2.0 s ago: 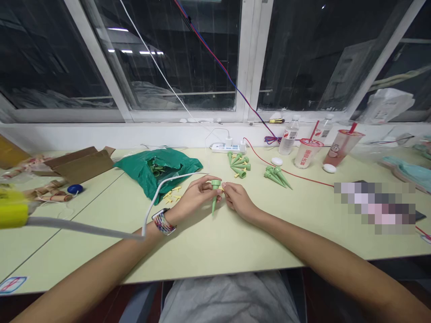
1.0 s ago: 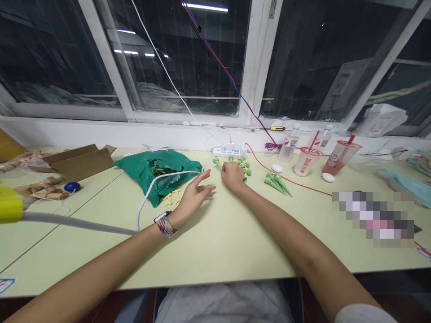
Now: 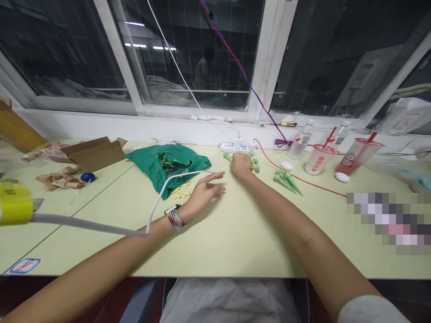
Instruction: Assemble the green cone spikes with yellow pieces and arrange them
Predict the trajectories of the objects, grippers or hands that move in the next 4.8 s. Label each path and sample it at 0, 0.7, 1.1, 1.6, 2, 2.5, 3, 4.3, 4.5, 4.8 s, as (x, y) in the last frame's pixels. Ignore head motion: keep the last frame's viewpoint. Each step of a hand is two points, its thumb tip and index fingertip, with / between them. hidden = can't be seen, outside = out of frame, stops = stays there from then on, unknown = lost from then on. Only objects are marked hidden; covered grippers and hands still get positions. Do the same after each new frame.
green cone spike with yellow piece: (228, 157) (231, 159) (232, 160) (233, 160) (234, 162) (234, 162) (236, 163) (232, 159) stops
left hand: (222, 187)/(226, 173) (226, 164)/(234, 151) (231, 160)/(229, 156) (229, 159)/(231, 155) (228, 161)/(233, 158) (227, 161)/(233, 158) (232, 165)/(237, 161) (248, 177)/(248, 172) (247, 177)/(246, 171) (240, 181)/(240, 173)
right hand: (235, 161)/(235, 160) (268, 173)/(266, 175) (268, 172)/(266, 175) (259, 175)/(257, 176) (241, 171)/(242, 169) (247, 171)/(246, 171) (254, 168)/(251, 167) (257, 169)/(253, 165) (258, 167)/(255, 164) (277, 166)/(275, 161)

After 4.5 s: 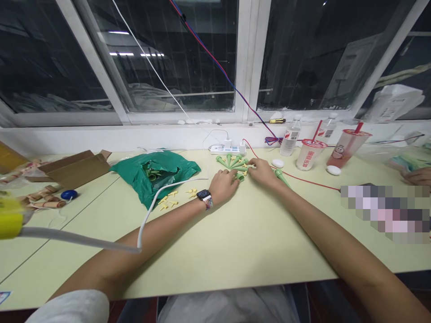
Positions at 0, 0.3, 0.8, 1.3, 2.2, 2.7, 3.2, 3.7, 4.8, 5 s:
green cone spike: (274, 182) (274, 182) (270, 178) (262, 182) (185, 176) (185, 177) (194, 182) (208, 198) (212, 202) (213, 203)
small yellow plastic valve: hidden hidden hidden hidden hidden hidden (201, 207) (218, 196) stops
left hand: (239, 180)/(238, 173) (231, 184)/(232, 176) (215, 200)/(225, 191) (215, 200)/(222, 192) (182, 164)/(188, 159) (184, 165)/(188, 158) (192, 174)/(197, 165) (209, 193)/(216, 182) (212, 197)/(219, 186) (212, 199)/(220, 187)
right hand: (250, 168)/(248, 164) (268, 165)/(267, 160) (273, 182)/(275, 183) (265, 189)/(267, 191) (199, 197)/(195, 200) (176, 207)/(181, 208) (205, 209)/(200, 210) (218, 197)/(219, 196) stops

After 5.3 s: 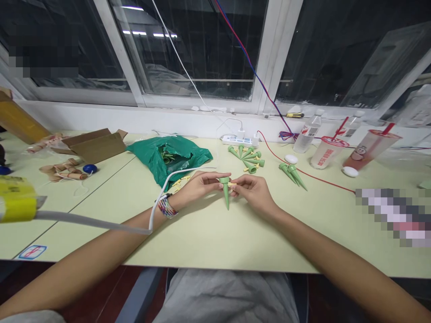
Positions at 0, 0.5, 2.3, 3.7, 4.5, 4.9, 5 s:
green cone spike: (226, 189) (227, 193) (211, 165) (224, 186) stops
small yellow plastic valve: (232, 185) (233, 188) (215, 159) (232, 181) stops
left hand: (227, 186)/(233, 176) (228, 189)/(233, 179) (209, 161)/(212, 149) (227, 181)/(230, 170) (228, 184)/(232, 174) stops
right hand: (230, 186)/(231, 186) (228, 190)/(233, 189) (243, 197)/(240, 194) (240, 182)/(237, 180) (240, 187)/(235, 187) (241, 189)/(234, 191) (239, 187)/(235, 187)

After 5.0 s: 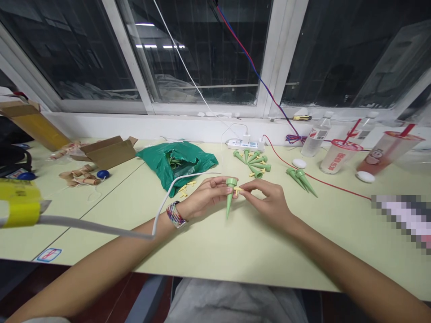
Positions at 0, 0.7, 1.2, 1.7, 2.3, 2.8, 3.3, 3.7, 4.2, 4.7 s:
green cone spike: (230, 194) (228, 189) (230, 193) (231, 194) (231, 198) (233, 199) (234, 204) (230, 197) (231, 189) (230, 188)
small yellow plastic valve: (238, 189) (238, 187) (239, 192) (240, 191) (240, 195) (240, 195) (240, 199) (238, 193) stops
left hand: (233, 190)/(238, 181) (235, 189)/(236, 176) (236, 192)/(239, 179) (236, 191)/(241, 180) (236, 194)/(240, 191) (240, 195)/(244, 186) (240, 195)/(244, 202) (242, 199)/(240, 207) (238, 197)/(231, 201) (239, 196)/(231, 197)
right hand: (244, 192)/(241, 193) (243, 189)/(245, 187) (242, 196)/(241, 192) (244, 195)/(244, 199) (242, 197)/(248, 203) (242, 190)/(247, 204) (244, 195)/(248, 206) (241, 192)/(242, 208) (240, 189)/(248, 205) (239, 197)/(247, 206)

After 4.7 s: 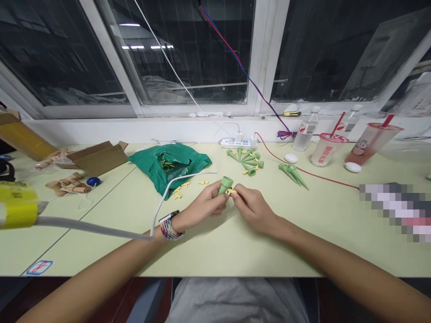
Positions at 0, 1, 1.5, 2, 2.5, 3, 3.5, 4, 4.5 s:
green cone spike: (224, 187) (226, 189) (225, 187) (228, 196) (225, 189) (224, 189) (224, 187) (226, 196) (231, 194)
left hand: (233, 195)/(226, 196) (232, 197)/(220, 200) (232, 194)/(222, 197) (226, 204)/(223, 204) (231, 198)/(227, 199) (232, 197)/(228, 199) (231, 195)/(227, 198) (234, 203)/(240, 199) (232, 198)/(235, 194)
right hand: (233, 195)/(242, 203) (233, 199)/(239, 204) (232, 193)/(239, 203) (233, 196)/(246, 203) (233, 192)/(236, 205) (232, 191)/(240, 203) (232, 188)/(236, 204) (230, 202)/(226, 192) (237, 189)/(249, 195)

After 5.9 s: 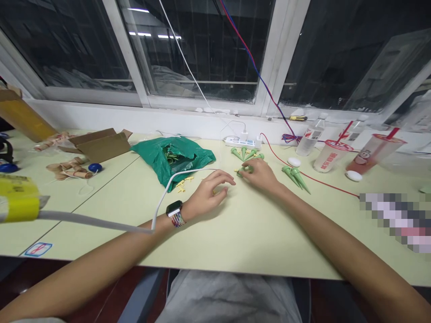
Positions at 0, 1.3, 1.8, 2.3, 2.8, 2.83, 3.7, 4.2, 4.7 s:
green cone spike: (294, 177) (294, 177) (294, 177) (294, 177) (295, 174) (295, 174) (284, 178) stops
left hand: (228, 189)/(237, 186) (237, 172)/(244, 171) (240, 171)/(245, 168) (239, 171)/(245, 167) (238, 176)/(247, 167) (239, 177)/(247, 168) (242, 174)/(247, 170) (240, 172)/(245, 168) (234, 162)/(243, 157)
right hand: (242, 170)/(243, 168) (302, 164)/(296, 163) (298, 164)/(294, 165) (292, 169)/(294, 166) (294, 168)/(295, 167) (294, 168)/(296, 166) (282, 167)/(276, 165) (280, 168)/(274, 167) (278, 169)/(273, 168)

